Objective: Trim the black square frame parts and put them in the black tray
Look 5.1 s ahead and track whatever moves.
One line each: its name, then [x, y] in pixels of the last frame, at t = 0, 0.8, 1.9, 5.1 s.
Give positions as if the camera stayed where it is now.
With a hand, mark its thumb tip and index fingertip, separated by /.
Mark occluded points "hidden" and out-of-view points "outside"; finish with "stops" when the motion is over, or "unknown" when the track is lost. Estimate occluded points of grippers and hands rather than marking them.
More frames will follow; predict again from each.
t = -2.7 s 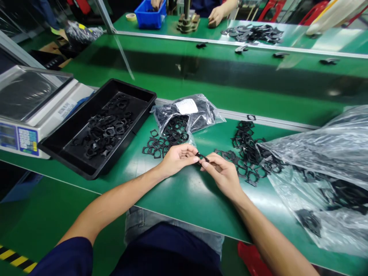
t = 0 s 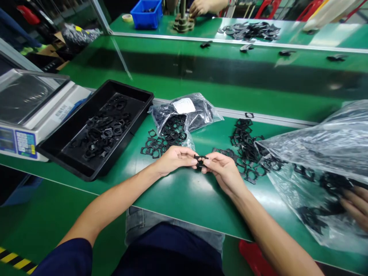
black square frame part: [200, 162] [198, 158] [228, 186] hidden
left hand: [200, 162]/[198, 159] [199, 160]/[196, 156] [192, 150]/[194, 147] unknown
right hand: [202, 160]/[204, 161] [200, 162]/[200, 159] [225, 154]/[223, 149] unknown

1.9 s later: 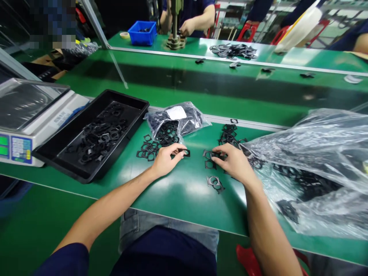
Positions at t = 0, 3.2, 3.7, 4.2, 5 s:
black square frame part: [185, 153] hidden hidden [193, 153] [191, 157]

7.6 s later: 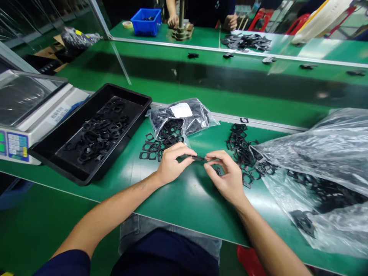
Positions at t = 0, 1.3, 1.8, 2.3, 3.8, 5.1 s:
left hand: [195, 155]/[196, 155] [201, 165]/[199, 163] [201, 163]/[196, 162] [200, 163]/[202, 157] [201, 160]/[197, 157] [201, 163]/[198, 161]
right hand: [204, 161]/[205, 156] [203, 162]/[206, 162] [202, 161]/[205, 160] [201, 162]/[201, 155] [201, 163]/[200, 166] [202, 161]/[202, 163]

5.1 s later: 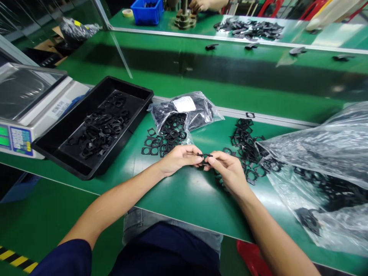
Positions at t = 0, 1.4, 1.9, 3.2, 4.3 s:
left hand: [205, 160]/[202, 158] [203, 157]/[201, 154] [200, 154]/[200, 152] [156, 142]/[157, 142] [202, 151]/[200, 151]
right hand: [206, 157]/[205, 160] [206, 157]/[206, 154] [209, 161]/[208, 158] [210, 153]/[203, 151] [208, 155]/[209, 152]

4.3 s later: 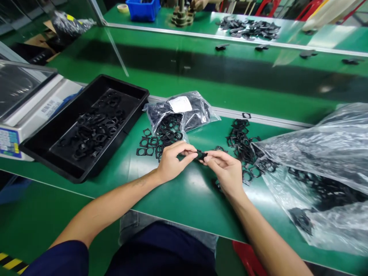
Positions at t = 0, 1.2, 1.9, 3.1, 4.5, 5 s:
left hand: [197, 153]/[196, 152] [195, 151]/[193, 148] [198, 154]/[193, 154] [195, 157]/[200, 160] stops

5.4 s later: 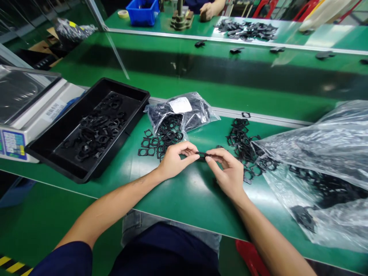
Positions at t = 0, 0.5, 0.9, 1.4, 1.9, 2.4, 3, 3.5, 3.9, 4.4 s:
right hand: [205, 157]/[205, 153] [205, 156]/[204, 155] [207, 156]/[207, 157] [208, 156]/[207, 157] [208, 157]/[207, 158] [206, 155]/[208, 157] [207, 155]/[205, 155] [202, 158]/[204, 154] [202, 158]/[201, 157] [202, 160]/[200, 163]

